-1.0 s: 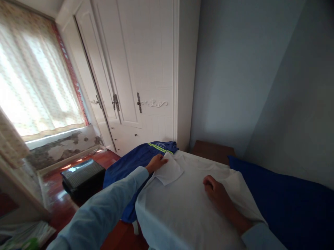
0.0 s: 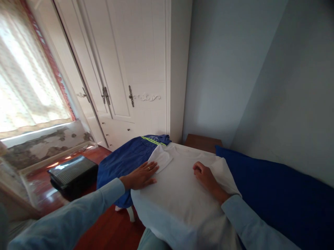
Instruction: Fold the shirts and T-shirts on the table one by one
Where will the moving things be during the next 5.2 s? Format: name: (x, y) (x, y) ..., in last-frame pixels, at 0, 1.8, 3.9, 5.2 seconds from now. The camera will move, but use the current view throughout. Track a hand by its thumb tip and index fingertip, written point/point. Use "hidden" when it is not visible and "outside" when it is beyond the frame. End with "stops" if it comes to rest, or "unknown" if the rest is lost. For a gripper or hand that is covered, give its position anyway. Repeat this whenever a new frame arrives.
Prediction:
white T-shirt: (182, 189) (178, 203) (172, 228) (175, 178)
left hand: (155, 181)/(160, 167) outside outside (126, 141)/(126, 144)
right hand: (196, 171)/(194, 171) outside outside (287, 172)/(282, 171)

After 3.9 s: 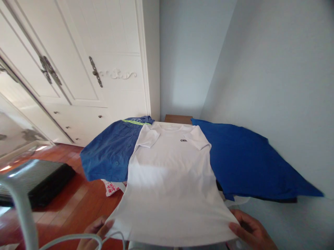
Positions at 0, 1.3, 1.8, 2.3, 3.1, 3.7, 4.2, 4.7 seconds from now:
white T-shirt: (171, 177) (173, 138) (171, 141) (172, 142) (170, 139) (172, 139) (169, 142) (170, 142)
left hand: (112, 223)/(109, 227) (119, 117)/(118, 121) (149, 118)/(146, 121) (148, 121)/(146, 120) (143, 140)/(138, 138) (142, 139)/(137, 141) (146, 128)/(143, 127) (142, 127)/(142, 129)
right hand: (230, 221)/(237, 232) (237, 117)/(233, 120) (196, 118)/(199, 119) (195, 122)/(198, 124) (200, 145)/(200, 138) (213, 140)/(211, 136) (189, 129)/(188, 125) (196, 122)/(194, 124)

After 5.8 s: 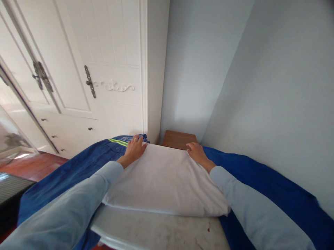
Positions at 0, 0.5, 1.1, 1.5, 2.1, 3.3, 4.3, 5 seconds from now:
left hand: (146, 144)/(144, 138) (131, 171)/(135, 160) (128, 155)/(129, 153) (125, 159)/(125, 157) (115, 185)/(113, 178) (134, 145)/(133, 150) (132, 145)/(133, 149) (139, 180)/(141, 165)
right hand: (189, 149)/(185, 145) (204, 166)/(201, 161) (208, 164)/(210, 168) (213, 167)/(214, 166) (221, 178)/(222, 176) (210, 157)/(209, 157) (205, 153)/(204, 153) (213, 163)/(213, 161)

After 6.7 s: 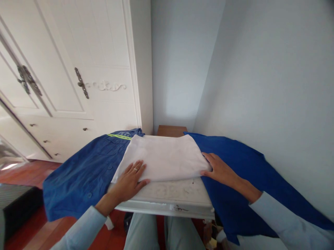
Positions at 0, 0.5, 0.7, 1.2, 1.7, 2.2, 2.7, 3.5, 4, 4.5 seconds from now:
left hand: (148, 181)/(147, 165) (146, 180)/(147, 165) (146, 180)/(147, 165) (147, 181)/(147, 165) (147, 181)/(148, 166) (158, 150)/(155, 144) (146, 150)/(142, 144) (131, 158)/(131, 150) (117, 182)/(123, 167) (113, 180)/(114, 182)
right hand: (201, 171)/(199, 154) (208, 168)/(203, 157) (213, 165)/(205, 158) (192, 168)/(185, 157) (199, 169)/(194, 159) (167, 155)/(167, 145) (182, 146)/(181, 142) (188, 144)/(184, 144) (188, 144)/(185, 144) (188, 144)/(186, 146)

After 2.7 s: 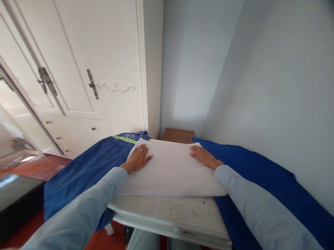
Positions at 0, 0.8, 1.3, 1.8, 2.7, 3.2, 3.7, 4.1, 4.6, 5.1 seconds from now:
left hand: (152, 156)/(148, 149) (135, 165)/(136, 155) (118, 192)/(126, 175) (115, 189)/(116, 191) (155, 174)/(162, 167) (188, 154)/(188, 155) (192, 166)/(192, 167) (195, 169)/(195, 169) (192, 168)/(193, 170) (188, 171)/(190, 173)
right hand: (191, 154)/(189, 149) (197, 153)/(193, 151) (197, 153)/(194, 152) (197, 152)/(195, 154) (196, 152)/(193, 152) (191, 160)/(188, 160) (194, 166)/(192, 169) (196, 169)/(192, 170) (193, 167)/(192, 171) (192, 168)/(191, 172)

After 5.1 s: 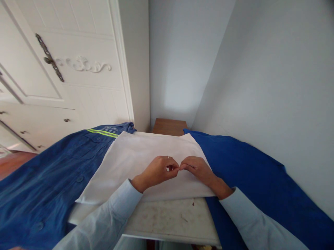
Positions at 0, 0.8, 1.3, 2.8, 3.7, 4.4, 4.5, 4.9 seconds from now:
left hand: (176, 170)/(179, 172) (186, 178)/(188, 175) (186, 178)/(188, 177) (183, 171)/(184, 170) (178, 165)/(179, 171) (177, 174)/(181, 172) (177, 174)/(180, 173) (177, 175)/(181, 176)
right hand: (180, 167)/(180, 170) (189, 178)/(187, 193) (187, 176)/(186, 192) (186, 171)/(185, 184) (181, 170)/(182, 173) stops

